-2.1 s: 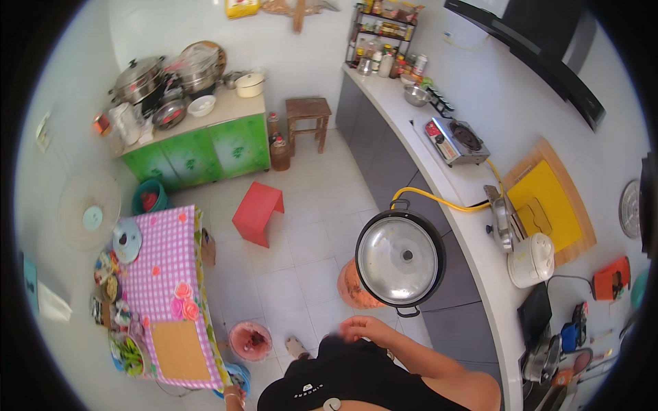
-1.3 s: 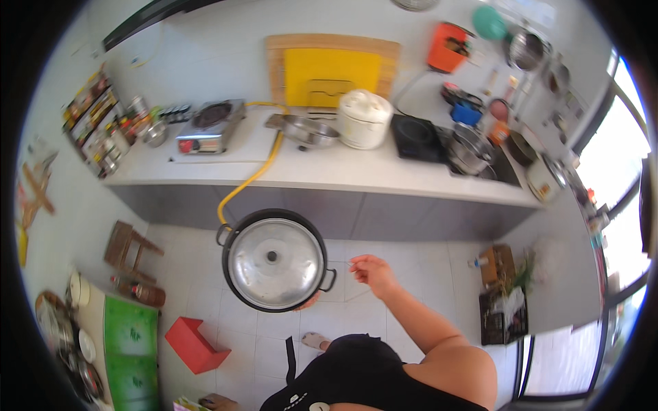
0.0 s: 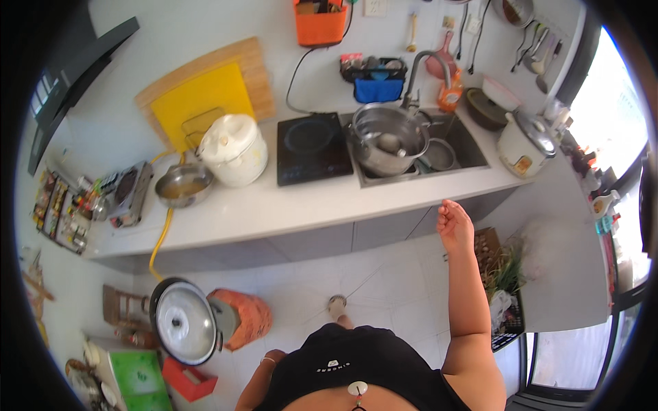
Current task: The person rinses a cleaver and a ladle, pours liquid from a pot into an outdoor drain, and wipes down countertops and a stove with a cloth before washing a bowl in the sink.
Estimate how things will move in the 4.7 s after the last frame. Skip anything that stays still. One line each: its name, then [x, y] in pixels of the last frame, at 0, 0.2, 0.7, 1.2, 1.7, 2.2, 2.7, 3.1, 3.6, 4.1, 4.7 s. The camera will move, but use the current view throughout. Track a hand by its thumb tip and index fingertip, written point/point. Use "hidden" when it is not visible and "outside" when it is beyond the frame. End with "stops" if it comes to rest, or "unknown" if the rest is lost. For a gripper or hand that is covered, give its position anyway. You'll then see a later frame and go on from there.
blue and dark grey cleaning cloth: [378, 90] [378, 90] [378, 90] [383, 73] [308, 79] [303, 160] [330, 123] [327, 165] [332, 161] [302, 217] [471, 192]
left hand: [289, 358]/[288, 357] [291, 320]/[291, 323] [287, 316]/[283, 319] [291, 309]/[290, 313] [282, 310]/[283, 312] [278, 325]/[276, 326] [280, 333]/[275, 334] [278, 313]/[278, 311] [265, 307]/[266, 308] [259, 295]/[262, 297] [270, 293]/[269, 295]
right hand: [454, 203]/[449, 203] [459, 149]/[454, 148] [409, 96]/[408, 98] [407, 63]/[403, 64] [310, 98]/[315, 101] [292, 177]/[292, 160] [323, 130]/[333, 121] [313, 182]/[317, 166] [329, 185]/[329, 172] [297, 233]/[291, 216] [470, 206]/[473, 204]

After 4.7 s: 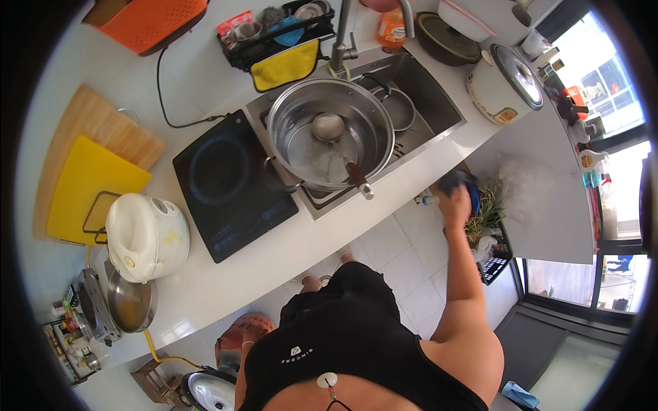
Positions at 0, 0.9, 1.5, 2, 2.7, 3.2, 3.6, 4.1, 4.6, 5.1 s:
blue and dark grey cleaning cloth: [456, 191] [440, 158] [281, 259] [222, 275] [165, 311] [164, 302] [210, 285] [130, 344] [147, 361] [136, 338]
left hand: [264, 329]/[263, 330] [304, 341]/[307, 343] [331, 359]/[337, 359] [370, 377]/[374, 374] [374, 382]/[375, 379] [389, 374]/[389, 372] [368, 410]/[370, 409] outside outside outside
right hand: [450, 192]/[453, 186] [431, 167]/[433, 155] [285, 280]/[268, 271] [226, 300]/[206, 283] [170, 335]/[153, 321] [176, 317]/[159, 314] [183, 287]/[184, 280] [116, 348]/[117, 340] [130, 355]/[133, 351] [127, 327]/[131, 317]

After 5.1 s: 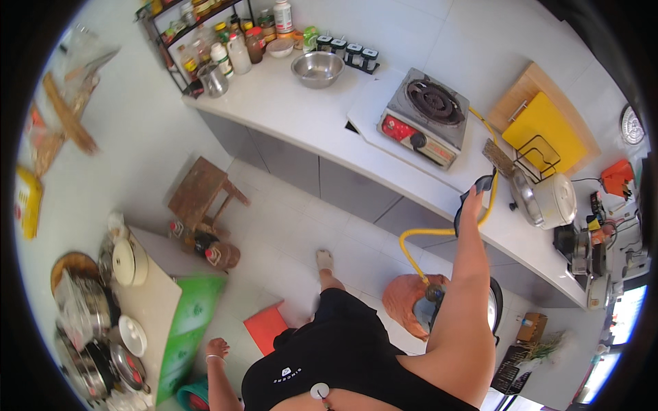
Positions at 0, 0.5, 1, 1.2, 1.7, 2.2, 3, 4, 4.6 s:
blue and dark grey cleaning cloth: [473, 201] [369, 165] [376, 78] [368, 116] [385, 95] [320, 134] [271, 101] [330, 136] [453, 207]
small stainless steel bowl: [317, 69] [317, 69] [317, 69] [317, 69] [317, 69] [299, 64] [229, 86] [257, 77] [260, 77]
left hand: [221, 341]/[223, 342] [232, 303]/[231, 305] [219, 209]/[221, 210] [224, 156]/[226, 157] [271, 103]/[273, 109] [276, 83]/[273, 86] [206, 121]/[209, 121] [232, 99]/[230, 102] [262, 133]/[263, 136]
right hand: [468, 183]/[473, 185] [342, 165]/[352, 150] [365, 87]/[377, 76] [347, 112]/[367, 106] [372, 87]/[385, 89] [301, 138]/[309, 135] [254, 114]/[254, 103] [306, 146]/[317, 130] [440, 207]/[447, 201]

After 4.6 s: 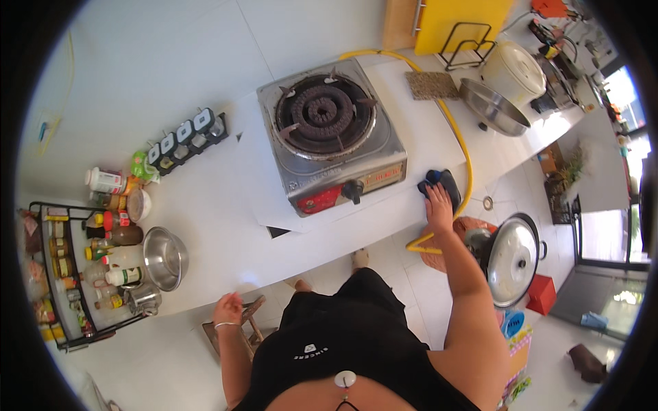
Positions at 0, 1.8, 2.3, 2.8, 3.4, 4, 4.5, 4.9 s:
blue and dark grey cleaning cloth: [440, 189] outside [267, 62] [277, 50] [295, 67] [293, 34] [283, 56] [285, 58]
left hand: [225, 294]/[228, 294] [227, 8]/outside [257, 67]/[261, 68] [264, 57]/[275, 54] [282, 73]/[297, 69] [275, 50]/[295, 40] [271, 59]/[289, 53] [265, 69]/[279, 58]

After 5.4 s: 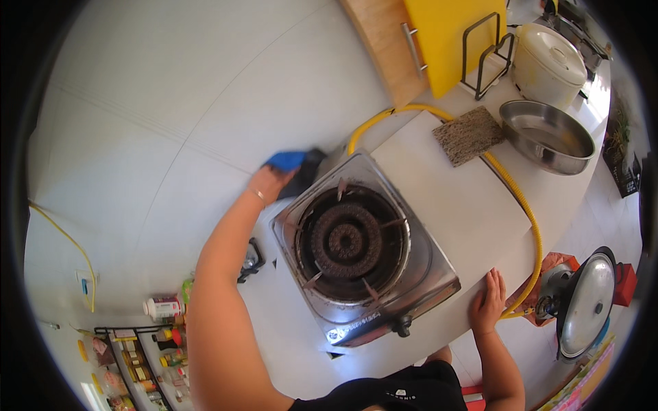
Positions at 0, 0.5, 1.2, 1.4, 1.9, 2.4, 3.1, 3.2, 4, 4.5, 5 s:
blue and dark grey cleaning cloth: [294, 170] [340, 135] [154, 46] outside [140, 15] [119, 199] [72, 164] [71, 162] [126, 260] [219, 224] [198, 249]
left hand: [278, 181]/[296, 169] [334, 143]/[350, 132] [189, 31]/[156, 38] outside [141, 27]/[117, 8] [122, 183]/[111, 199] [76, 150]/[63, 162] [72, 148]/[66, 165] [114, 245]/[115, 256] [193, 216]/[202, 221] [188, 243]/[177, 234]
right hand: [486, 295]/[491, 275] [487, 295]/[492, 274] [483, 293]/[489, 274] [483, 294]/[490, 275] [486, 289]/[490, 274] [488, 289]/[490, 274] [486, 285]/[487, 274] [487, 285]/[487, 273] [495, 283]/[497, 268] [492, 287]/[492, 271] [490, 285]/[492, 269]

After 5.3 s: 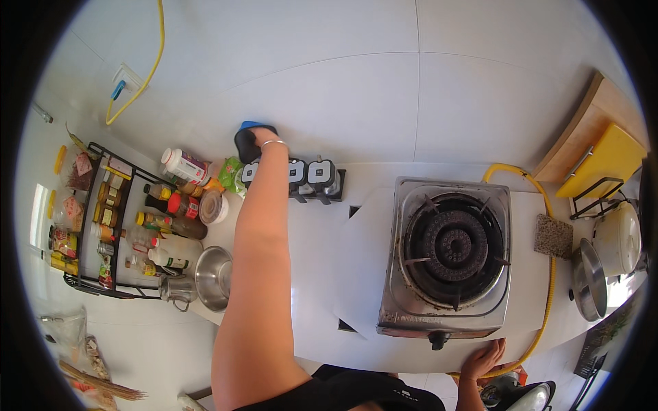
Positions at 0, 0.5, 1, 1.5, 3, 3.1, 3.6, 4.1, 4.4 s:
blue and dark grey cleaning cloth: [253, 139] [330, 127] [421, 117] [320, 22] [293, 256] [295, 282] [297, 306] [298, 307] [340, 324]
small stainless steel bowl: [214, 278] [214, 278] [214, 278] [214, 278] [214, 278] [214, 278] [214, 278] [226, 269] [227, 267]
left hand: [262, 131]/[254, 122] [341, 125]/[330, 116] [401, 92]/[411, 92] [368, 15]/[354, 6] [271, 247]/[280, 239] [272, 281]/[278, 272] [242, 309]/[247, 309] [227, 288]/[234, 288] [227, 285]/[236, 284]
right hand: [489, 350]/[498, 340] [492, 348]/[501, 338] [487, 350]/[497, 340] [486, 347]/[494, 339] [488, 346]/[497, 336] [488, 344]/[498, 334] [447, 368]/[445, 362] [284, 332]/[280, 312] [336, 349]/[331, 338]

